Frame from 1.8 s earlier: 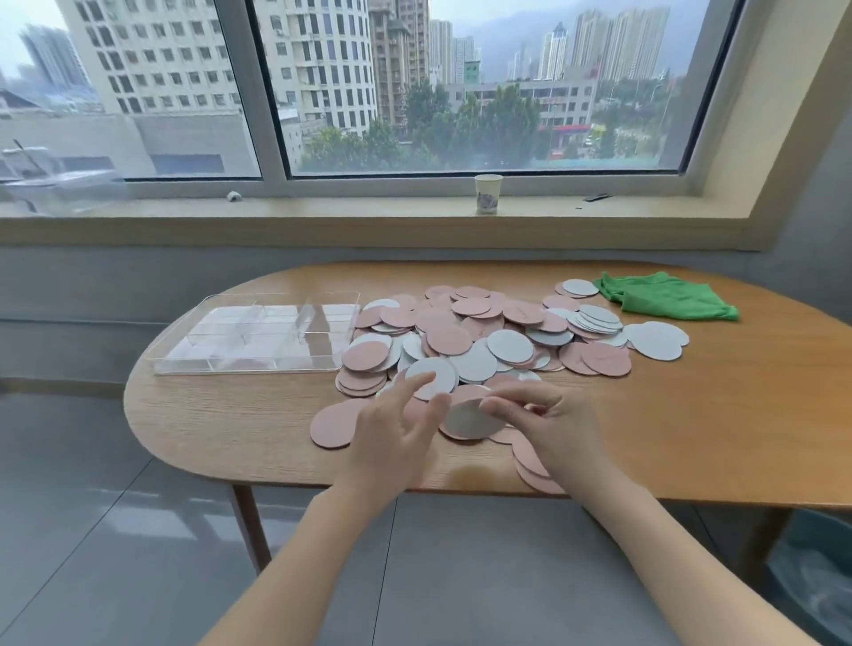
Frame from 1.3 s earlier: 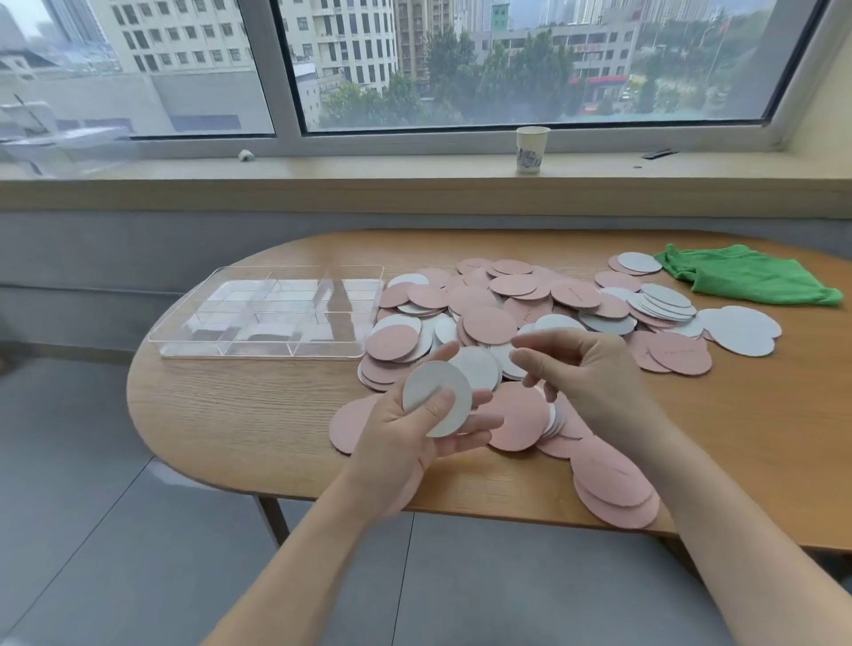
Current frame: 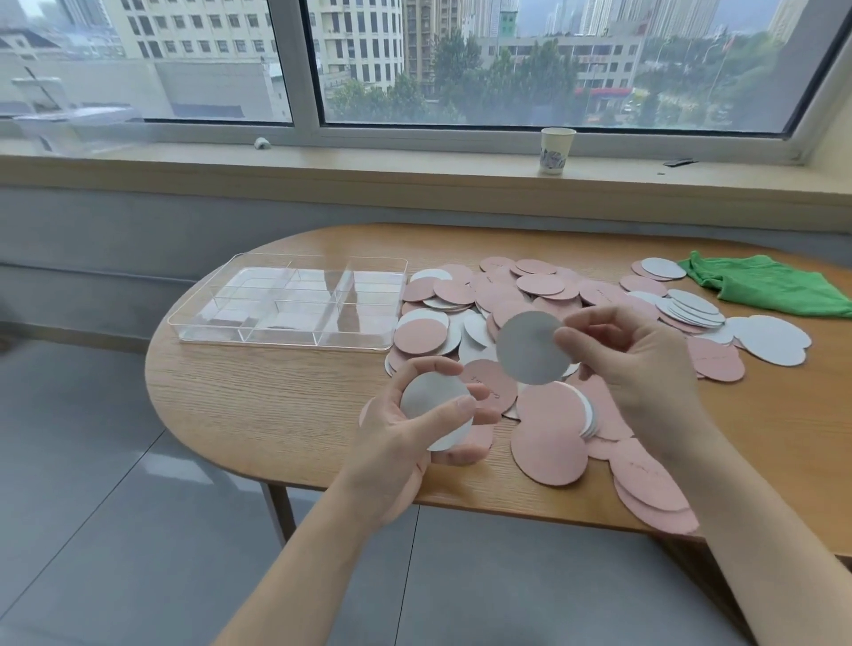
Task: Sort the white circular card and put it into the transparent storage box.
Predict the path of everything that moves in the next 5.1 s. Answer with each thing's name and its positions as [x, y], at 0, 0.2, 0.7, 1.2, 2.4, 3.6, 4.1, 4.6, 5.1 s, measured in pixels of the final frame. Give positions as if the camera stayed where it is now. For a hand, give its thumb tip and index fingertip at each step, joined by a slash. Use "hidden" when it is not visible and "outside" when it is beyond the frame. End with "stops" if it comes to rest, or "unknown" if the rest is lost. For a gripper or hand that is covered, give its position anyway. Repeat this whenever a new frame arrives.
stack of white circular cards: [437, 410] [436, 408] [441, 416] [447, 414] [451, 413] [501, 406] [507, 403] [493, 403] [488, 405]
white circular card: [534, 348] [497, 379] [441, 416] [447, 414] hidden hidden hidden hidden hidden
white circular card: [539, 358] [539, 358] [539, 358] [510, 362] [450, 413] [500, 406] hidden hidden hidden
white circular card: [591, 332] [591, 332] [591, 332] [591, 332] hidden [614, 330] [513, 402] [492, 403] [487, 405]
left hand: [474, 405]/[461, 370] [477, 402]/[459, 363] [464, 402]/[466, 375] [467, 402]/[476, 380] [473, 401]/[476, 374] [536, 380]/[527, 365] [532, 392]/[529, 362] [513, 400]/[518, 364] [526, 371]/[516, 370]
right hand: [557, 335]/[566, 326] [527, 367]/[528, 356] [535, 366]/[535, 354] [505, 375]/[508, 339] [539, 361]/[545, 346] [619, 317]/[628, 310] [532, 369]/[520, 371] [533, 363]/[549, 323] [563, 337]/[569, 331]

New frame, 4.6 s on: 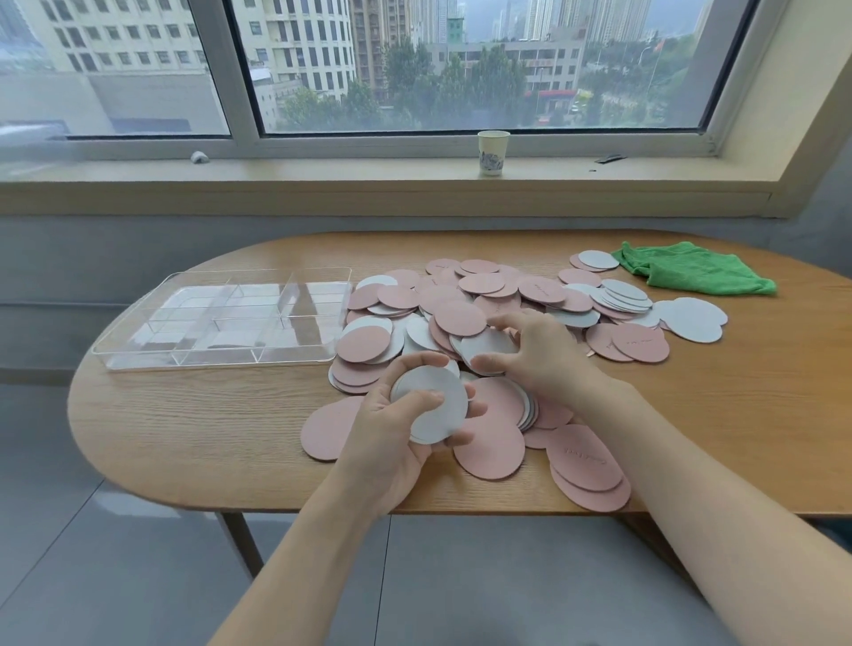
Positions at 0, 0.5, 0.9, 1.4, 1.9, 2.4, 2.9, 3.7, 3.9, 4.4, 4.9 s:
white circular card: [487, 349] [494, 349] [442, 386] [425, 408] [426, 408] hidden hidden hidden hidden hidden hidden
white circular card: hidden hidden hidden [482, 359] [486, 353] [481, 337] [430, 406] stops
pink circular card: [539, 332] [539, 332] [539, 332] [539, 332] [539, 332] [539, 332] [539, 332] [547, 334] [571, 345] [579, 356] [588, 366]
white circular card: hidden hidden hidden hidden hidden hidden [512, 337] [512, 337] [512, 337] [515, 338] [502, 308]
left hand: [447, 398]/[450, 362] [454, 369]/[448, 369] [392, 342]/[452, 361] [446, 377]/[450, 367] [452, 375]/[451, 367] [415, 347]/[447, 364] [446, 371]/[450, 366] [452, 377]/[457, 366] [452, 380]/[457, 368] [454, 377]/[458, 366] [440, 356]/[454, 364]
right hand: [474, 360]/[488, 320] [498, 333]/[504, 326] [464, 369]/[471, 366] [495, 354]/[504, 332] [472, 367]/[483, 361] [506, 317]/[504, 319] [451, 371]/[455, 374] [524, 343]/[546, 311] [550, 356]/[567, 321] [496, 359]/[509, 313] [509, 288]/[517, 283]

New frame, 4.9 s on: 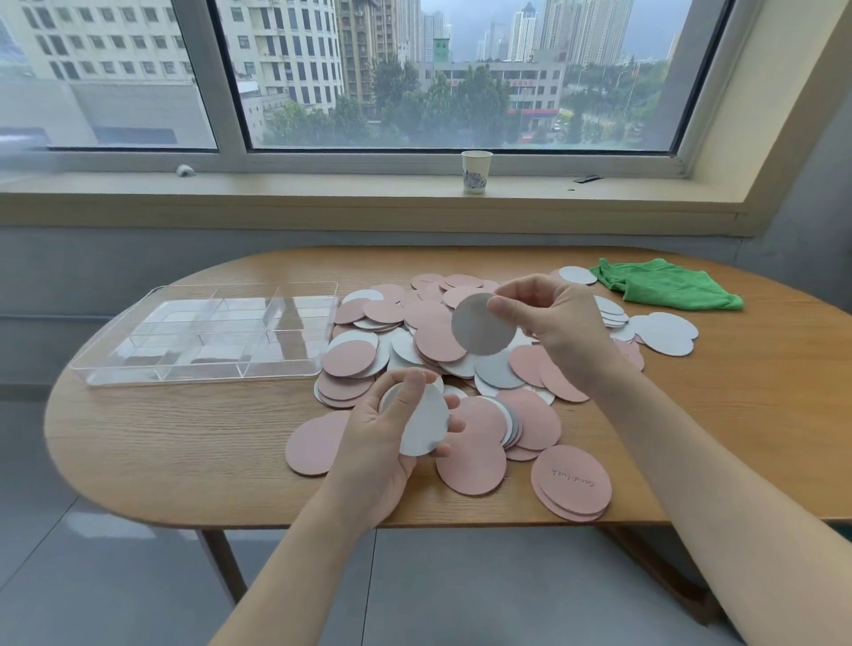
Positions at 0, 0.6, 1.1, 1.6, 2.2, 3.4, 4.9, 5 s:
stack of white circular cards: [414, 418] [453, 407] [520, 387] [531, 372] [526, 374] [477, 402] [571, 386] [569, 387]
white circular card: [483, 324] [454, 405] [523, 387] [534, 371] [529, 373] hidden hidden hidden
small bunch of white circular cards: [608, 312] [608, 312] [608, 312] [603, 307] [599, 279] [476, 400] [571, 385] [569, 385]
white circular card: [667, 342] [667, 342] [667, 342] [667, 342] [667, 342] [667, 342] [664, 333] [635, 352]
left hand: [423, 371]/[437, 378] [478, 392]/[474, 364] [552, 370]/[540, 350] [563, 361]/[554, 340] [555, 350]/[545, 341] [501, 407]/[505, 371] [619, 360]/[591, 351] [621, 366]/[590, 349]
right hand: [490, 304]/[498, 300] [478, 368]/[492, 371] [619, 314]/[625, 315] [583, 322]/[603, 311] [612, 285]/[602, 295] [479, 449]/[464, 346] [679, 326]/[677, 321] [652, 344]/[650, 341]

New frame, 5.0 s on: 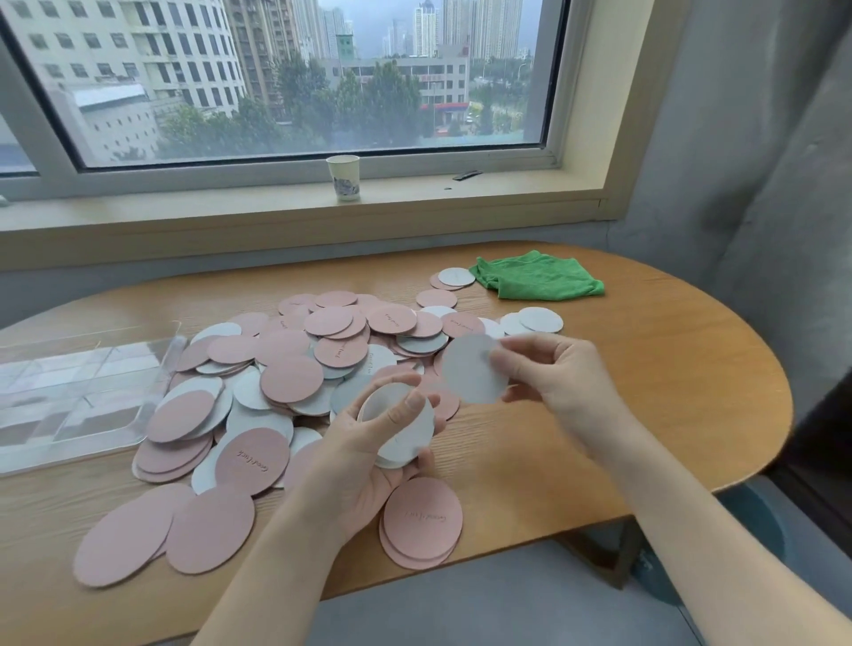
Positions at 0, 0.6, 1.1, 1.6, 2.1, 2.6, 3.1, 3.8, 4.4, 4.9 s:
stack of white circular cards: [395, 425] [394, 427] [392, 421] [400, 423] [393, 425] [396, 424] [397, 423] [373, 440] [306, 458] [182, 452]
white circular card: [475, 368] [394, 425] [393, 418] [401, 420] hidden hidden hidden hidden hidden hidden
white circular card: [541, 318] [541, 318] [539, 319] [535, 334] [426, 398] [397, 422] [398, 420] hidden hidden hidden
white circular card: [518, 325] [518, 325] [518, 325] [518, 325] [518, 325] [518, 325] [525, 332] [407, 418] [275, 472] hidden
left hand: [434, 400]/[427, 373] [425, 417]/[422, 380] [425, 418]/[423, 376] [433, 411]/[429, 376] [415, 377]/[424, 371] [428, 415]/[422, 376] [435, 415]/[422, 378] [374, 386]/[424, 380] [334, 462]/[334, 384] [152, 464]/[188, 430]
right hand: [492, 357]/[494, 352] [448, 377]/[451, 376] [536, 317]/[552, 312] [536, 323]/[544, 316] [448, 387]/[455, 386] [498, 352]/[504, 350] [510, 343]/[528, 313] [431, 394]/[440, 391] [320, 428]/[318, 427] [185, 426]/[189, 438]

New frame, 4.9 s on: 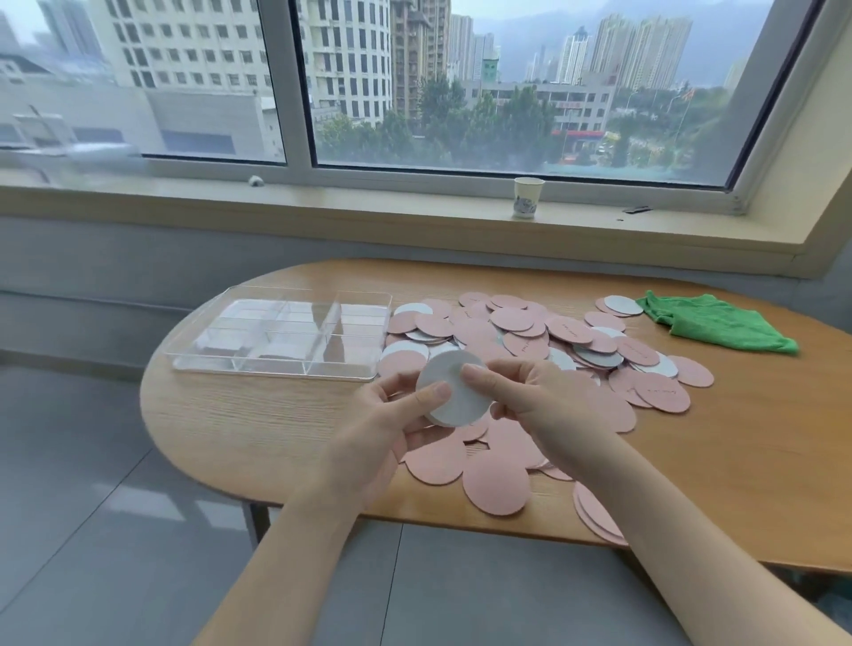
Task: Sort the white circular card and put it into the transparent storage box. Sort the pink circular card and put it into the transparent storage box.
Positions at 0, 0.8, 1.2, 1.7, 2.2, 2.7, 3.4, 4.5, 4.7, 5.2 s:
stack of white circular cards: [454, 388] [277, 367] [251, 335] [238, 282] [239, 288] [231, 299] [234, 300] [246, 305] stops
left hand: [446, 388]/[443, 374] [273, 367]/[271, 361] [247, 330]/[251, 330] [191, 317]/[191, 319] [220, 343]/[213, 343] [224, 347]/[217, 349] [226, 350]/[216, 353] [350, 351]/[331, 329] [435, 403]/[417, 369] [479, 470]/[457, 434]
right hand: [469, 368]/[459, 379] [259, 402]/[277, 325] [248, 369]/[269, 337] [227, 311]/[250, 290] [223, 308]/[257, 297] [216, 314]/[254, 304] [223, 319]/[250, 300] [390, 359]/[410, 326] [483, 420]/[497, 382] [476, 498]/[504, 441]

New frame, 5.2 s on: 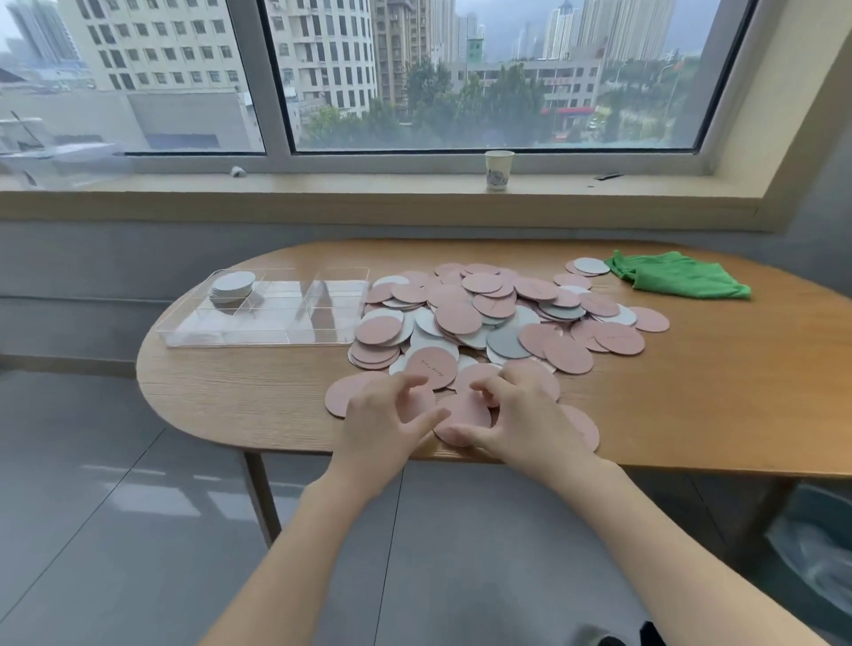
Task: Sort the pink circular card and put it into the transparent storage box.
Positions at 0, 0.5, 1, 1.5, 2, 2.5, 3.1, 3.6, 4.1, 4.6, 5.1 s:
pink circular card: [462, 418] [463, 422] [437, 402] [477, 405] [479, 406] [477, 408] [461, 421] [392, 419] hidden hidden hidden
pair of pink circular cards: [576, 429] [576, 429] [576, 429] [565, 432] [561, 436] [568, 444] [484, 398] [400, 398] [343, 407] [347, 405] hidden
pink circular card: hidden hidden hidden [405, 400] [405, 400] [405, 400] [405, 400] [409, 399] [412, 398] [424, 407] [368, 403]
left hand: [446, 410]/[426, 381] [440, 407]/[426, 378] [441, 375]/[459, 356] [483, 370]/[504, 372] [482, 363]/[508, 376] [477, 360]/[505, 376] [481, 384]/[494, 367] [410, 403]/[419, 355] [343, 361]/[367, 372] [351, 348]/[371, 371] [407, 397]/[391, 371]
right hand: [442, 432]/[470, 386] [454, 416]/[470, 394] [480, 382]/[487, 374] [563, 455]/[566, 403] [557, 453]/[562, 408] [555, 441]/[572, 415] [477, 373]/[496, 368] [455, 342]/[460, 348] [396, 419]/[409, 365] [423, 387]/[434, 376] [438, 411]/[450, 377]

